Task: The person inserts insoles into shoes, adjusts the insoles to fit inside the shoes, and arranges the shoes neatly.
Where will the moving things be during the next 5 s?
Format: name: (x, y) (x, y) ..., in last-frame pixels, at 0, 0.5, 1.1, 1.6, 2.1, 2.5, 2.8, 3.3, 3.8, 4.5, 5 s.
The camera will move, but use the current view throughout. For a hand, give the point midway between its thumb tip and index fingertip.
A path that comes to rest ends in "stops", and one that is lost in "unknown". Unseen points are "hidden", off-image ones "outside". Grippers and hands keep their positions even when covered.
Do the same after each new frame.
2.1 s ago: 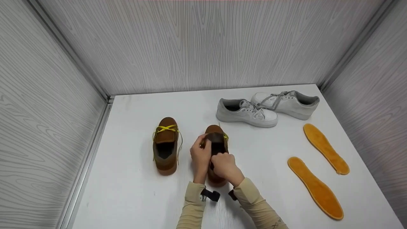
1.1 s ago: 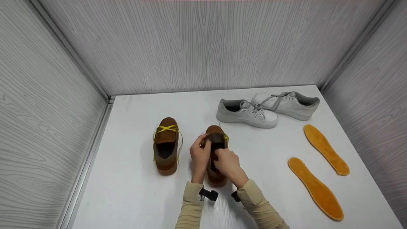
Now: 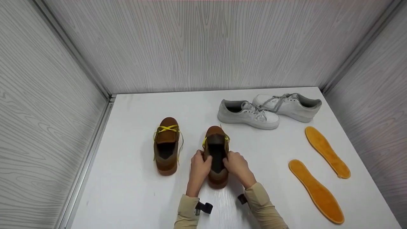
brown shoe with yellow laces: (217, 157) (216, 157) (206, 149) (196, 145) (193, 145) stops
left hand: (206, 151) (205, 151) (193, 144) (184, 143) (180, 141) (176, 141) stops
right hand: (224, 157) (224, 157) (214, 149) (203, 145) (200, 143) stops

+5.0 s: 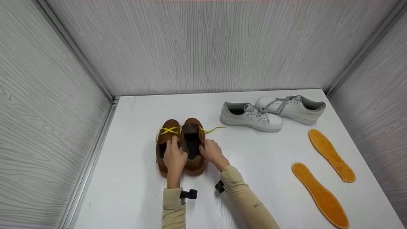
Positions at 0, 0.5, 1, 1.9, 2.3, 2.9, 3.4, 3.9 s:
left hand: (178, 141) (178, 140) (206, 134) (220, 136) stops
right hand: (200, 144) (198, 145) (211, 131) (238, 115) (242, 109) (242, 115) (245, 116) (246, 116)

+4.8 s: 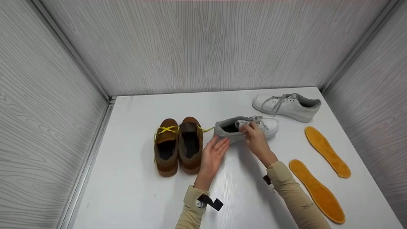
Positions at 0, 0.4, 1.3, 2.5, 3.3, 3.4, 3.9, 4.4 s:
white sneaker with gray laces: hidden (245, 137) (240, 150) (232, 156) stops

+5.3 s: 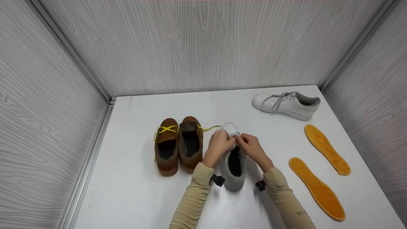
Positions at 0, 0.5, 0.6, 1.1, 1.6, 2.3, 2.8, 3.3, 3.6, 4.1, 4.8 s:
orange insole: (317, 188) (317, 188) (317, 188) (317, 188) (317, 188) (317, 186) (317, 188) (315, 188) (312, 186) (301, 177) (281, 168)
left hand: (227, 137) (229, 140) (229, 140) (235, 140) (258, 149) (262, 159) (264, 162) (263, 161) (263, 162) (262, 164) (260, 160)
right hand: (236, 138) (238, 142) (238, 143) (259, 147) (294, 160) (308, 184) (310, 184) (307, 184) (304, 182) (294, 173) (276, 167)

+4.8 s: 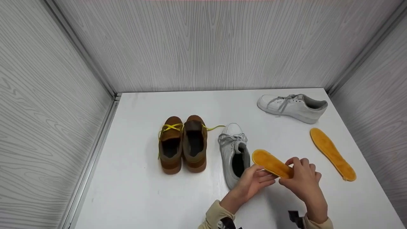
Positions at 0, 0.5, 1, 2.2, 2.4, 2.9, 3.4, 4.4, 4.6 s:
orange insole: (286, 172) (280, 171) (274, 163) (270, 152) (273, 153) (278, 156) (277, 167) (268, 167) (269, 167)
left hand: (264, 162) (261, 161) (258, 157) (253, 154) (258, 158) (271, 171) (268, 170) (267, 175) (267, 175)
right hand: (280, 170) (276, 169) (277, 164) (296, 151) (293, 149) (293, 144) (286, 143) (268, 137) (264, 142)

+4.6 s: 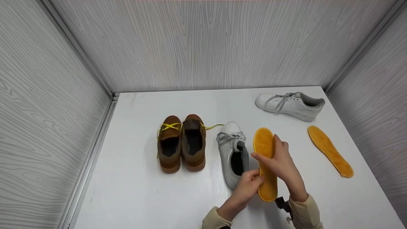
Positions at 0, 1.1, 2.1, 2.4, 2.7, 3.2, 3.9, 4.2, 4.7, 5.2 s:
orange insole: (267, 165) (273, 161) (261, 183) (257, 188) (252, 186) (246, 182) (243, 175) (239, 171) (238, 163) (237, 161)
left hand: (265, 173) (230, 140) (229, 145) stops
right hand: (262, 140) (266, 138) (248, 160) (244, 169) (241, 169) (240, 165) (237, 165) (233, 158) (233, 164) (233, 165)

